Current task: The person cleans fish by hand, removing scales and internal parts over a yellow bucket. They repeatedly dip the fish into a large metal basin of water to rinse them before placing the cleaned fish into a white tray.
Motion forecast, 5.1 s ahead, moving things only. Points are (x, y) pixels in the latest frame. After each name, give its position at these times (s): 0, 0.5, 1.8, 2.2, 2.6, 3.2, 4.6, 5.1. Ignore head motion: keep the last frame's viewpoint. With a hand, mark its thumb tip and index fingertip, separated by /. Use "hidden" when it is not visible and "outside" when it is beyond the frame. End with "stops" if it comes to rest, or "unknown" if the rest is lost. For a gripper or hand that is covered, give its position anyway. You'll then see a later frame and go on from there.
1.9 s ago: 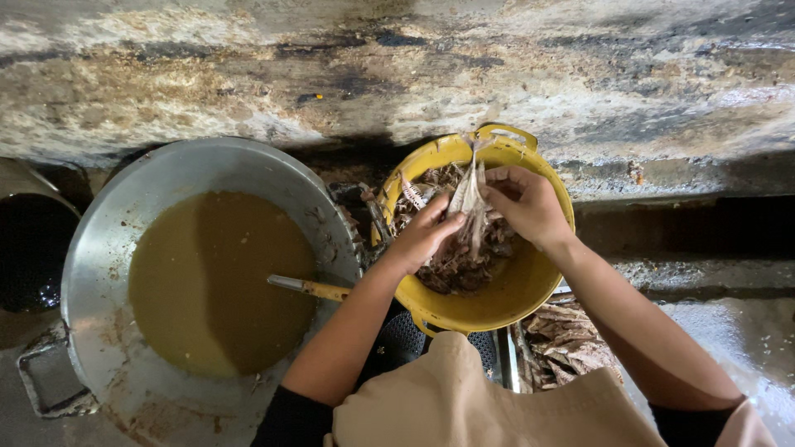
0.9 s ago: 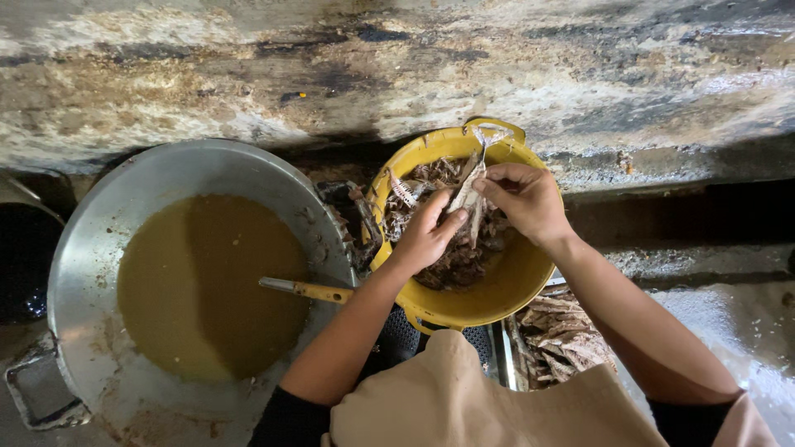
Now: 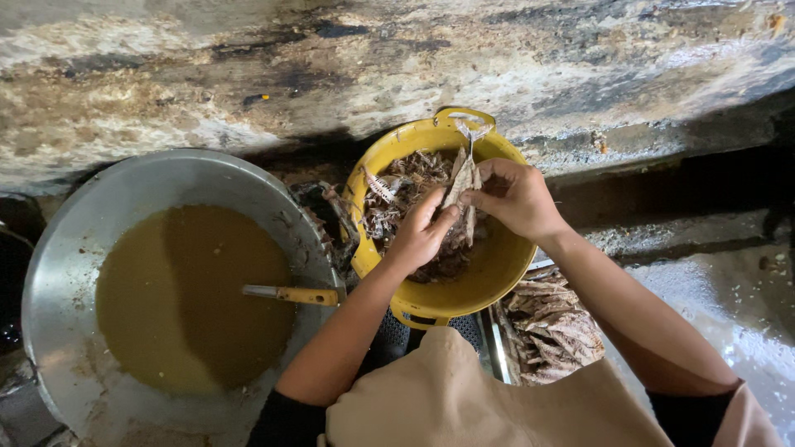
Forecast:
small split fish with tail: (462, 184) (472, 189) (466, 203) (442, 185) (420, 187) (399, 188) (419, 183) (423, 191)
left hand: (458, 206)/(462, 190) (467, 212)/(468, 195) (461, 213)/(448, 195) (457, 209)/(443, 178) (446, 210)/(436, 192) (427, 202)/(415, 192) (443, 213)/(431, 186) (443, 212)/(428, 189)
right hand: (468, 200)/(470, 182) (483, 195)/(486, 179) (535, 232)/(535, 227) (481, 213)/(480, 198) (473, 207)/(463, 195) (463, 213)/(459, 209) (461, 197)/(454, 172) (452, 190)/(457, 178)

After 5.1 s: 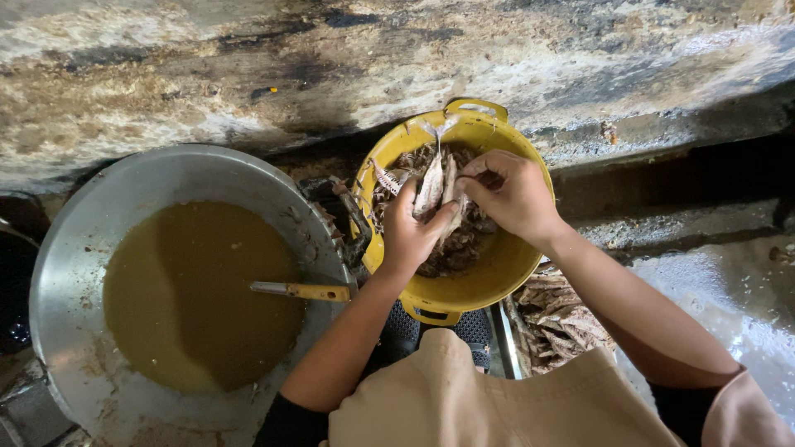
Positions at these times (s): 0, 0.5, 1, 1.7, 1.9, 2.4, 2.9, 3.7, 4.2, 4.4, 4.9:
small split fish with tail: (432, 185) (430, 184) (434, 190) (363, 173) (359, 174) (359, 177) (356, 175) (354, 174) (370, 178) (372, 178) (365, 177)
left hand: (453, 206)/(437, 183) (451, 202)/(438, 179) (452, 206)/(438, 183) (387, 187)/(370, 168) (382, 188)/(365, 169) (382, 190)/(367, 172) (382, 189)/(365, 173) (379, 186)/(363, 172) (392, 192)/(377, 172) (394, 193)/(379, 176) (390, 191)/(373, 167)
right hand: (462, 184)/(467, 172) (473, 176)/(475, 170) (463, 182)/(467, 172) (409, 169)/(404, 159) (389, 175)/(390, 164) (390, 161)/(392, 159) (401, 169)/(397, 160) (409, 172)/(408, 166) (395, 170)/(392, 157) (396, 167)/(392, 157) (395, 173)/(383, 154)

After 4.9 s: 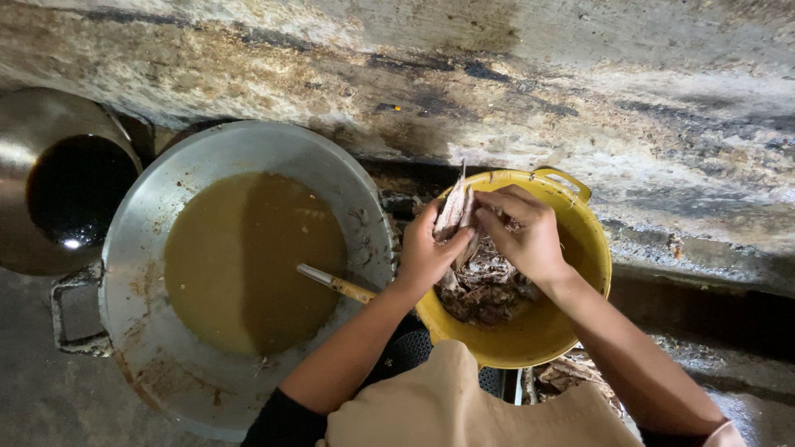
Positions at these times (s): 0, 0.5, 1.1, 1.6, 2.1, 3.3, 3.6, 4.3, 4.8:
small split fish with tail: (453, 209) (452, 210) (451, 211) (455, 213) (458, 213) (455, 213) (457, 213) (470, 218) (469, 217)
left hand: (470, 229)/(461, 201) (469, 231)/(462, 209) (468, 230)/(459, 206) (470, 235)/(462, 211) (472, 236)/(465, 211) (473, 233)/(465, 204) (472, 235)/(464, 205) (478, 240)/(473, 209) (479, 239)/(473, 213)
right hand: (485, 214)/(481, 194) (484, 219)/(485, 209) (480, 220)/(480, 202) (482, 220)/(483, 208) (487, 222)/(494, 213) (506, 211)/(510, 203) (499, 212)/(497, 205) (498, 216)/(502, 211) (519, 216)/(520, 208)

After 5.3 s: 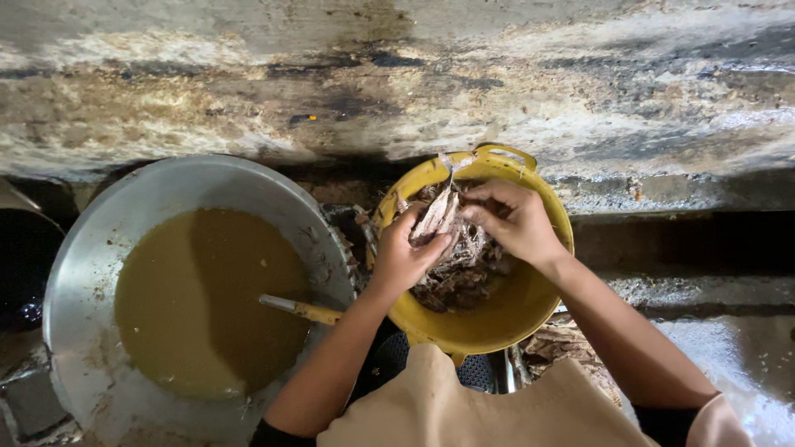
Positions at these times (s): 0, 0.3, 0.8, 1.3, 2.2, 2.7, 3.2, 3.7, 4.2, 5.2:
small split fish with tail: (437, 214) (444, 216) (448, 218) (446, 218) (444, 216) (435, 213) (441, 214) (439, 214) (433, 211) (456, 213)
left hand: (448, 235)/(439, 210) (454, 238)/(444, 213) (456, 240)/(447, 213) (454, 240)/(445, 214) (453, 238)/(446, 214) (448, 233)/(441, 209) (453, 238)/(445, 213) (452, 236)/(443, 212) (450, 230)/(440, 205) (474, 239)/(470, 220)
right hand: (471, 215)/(469, 203) (470, 212)/(467, 203) (472, 209)/(475, 203) (483, 202)/(486, 196) (472, 199)/(471, 192) (493, 202)/(486, 199) (465, 216)/(466, 206) (476, 206)/(474, 202) (469, 219)/(468, 215) (487, 247)/(485, 234)

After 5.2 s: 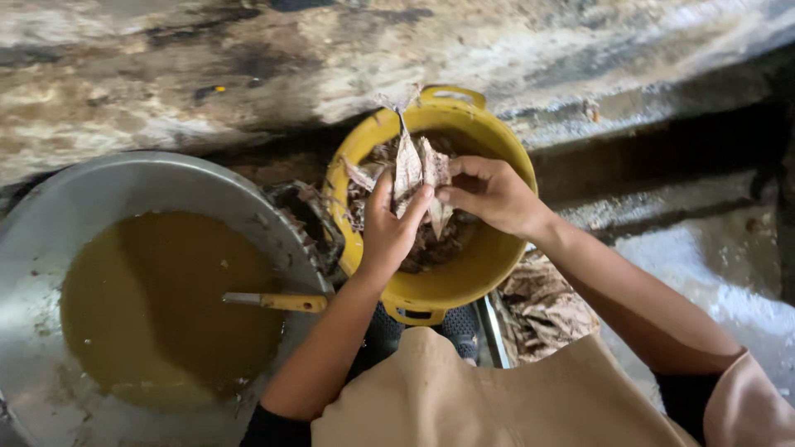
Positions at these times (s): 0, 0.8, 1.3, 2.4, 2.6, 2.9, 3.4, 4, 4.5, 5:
small split fish with tail: (406, 168) (447, 196) (421, 185) (407, 184) (411, 181) (407, 170) (372, 158) (374, 161) (378, 163) (388, 165)
pale fish fillet piece: (436, 184) (534, 211) (558, 299) (560, 295) hidden hidden hidden hidden hidden hidden
left hand: (429, 192)/(423, 173) (460, 224)/(457, 202) (428, 216)/(432, 193) (414, 211)/(419, 193) (398, 179)/(423, 174) (388, 163)/(419, 151) (343, 155)/(368, 121) (355, 163)/(369, 130) (365, 162)/(382, 134) (369, 160)/(389, 137)
right hand: (445, 198)/(441, 185) (536, 216)/(529, 201) (567, 315)/(570, 302) (583, 298)/(587, 290) (565, 239)/(566, 230) (483, 155)/(469, 135) (411, 208)/(413, 198) (412, 213)/(418, 204) (422, 208)/(429, 199) (439, 190)/(438, 180)

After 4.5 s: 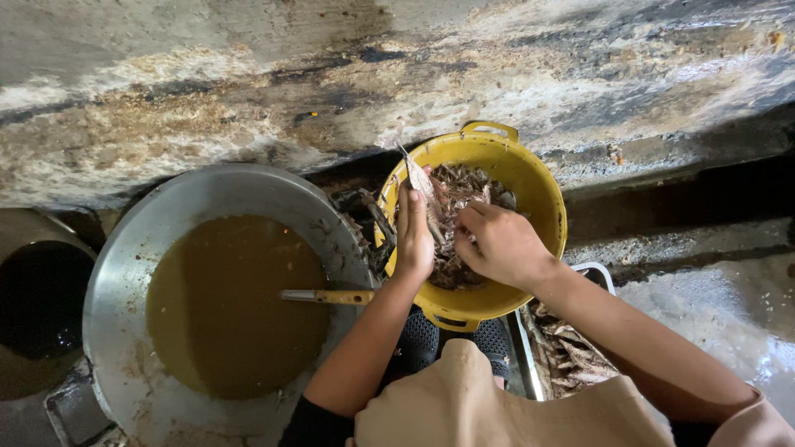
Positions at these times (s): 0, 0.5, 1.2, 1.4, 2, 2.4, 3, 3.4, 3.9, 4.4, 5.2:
small split fish with tail: (422, 192) (430, 195) (446, 199) (440, 198) (439, 196) (429, 197) (443, 195) (440, 194) (442, 195) (441, 202) (445, 202)
left hand: (411, 192)/(427, 168) (414, 190)/(432, 170) (437, 201)/(452, 189) (433, 201)/(450, 189) (430, 202)/(430, 193) (417, 196)/(428, 184) (432, 200)/(440, 186) (432, 198)/(448, 182) (437, 203)/(450, 188) (428, 199)/(440, 184) (438, 202)/(434, 192)
right hand: (461, 235)/(468, 227) (478, 219)/(477, 210) (464, 238)/(464, 217) (457, 240)/(457, 216) (459, 231)/(458, 217) (466, 216)/(463, 203) (455, 225)/(459, 207) (457, 225)/(458, 205) (456, 213)/(460, 199) (457, 216)/(459, 195) (462, 222)/(460, 202)

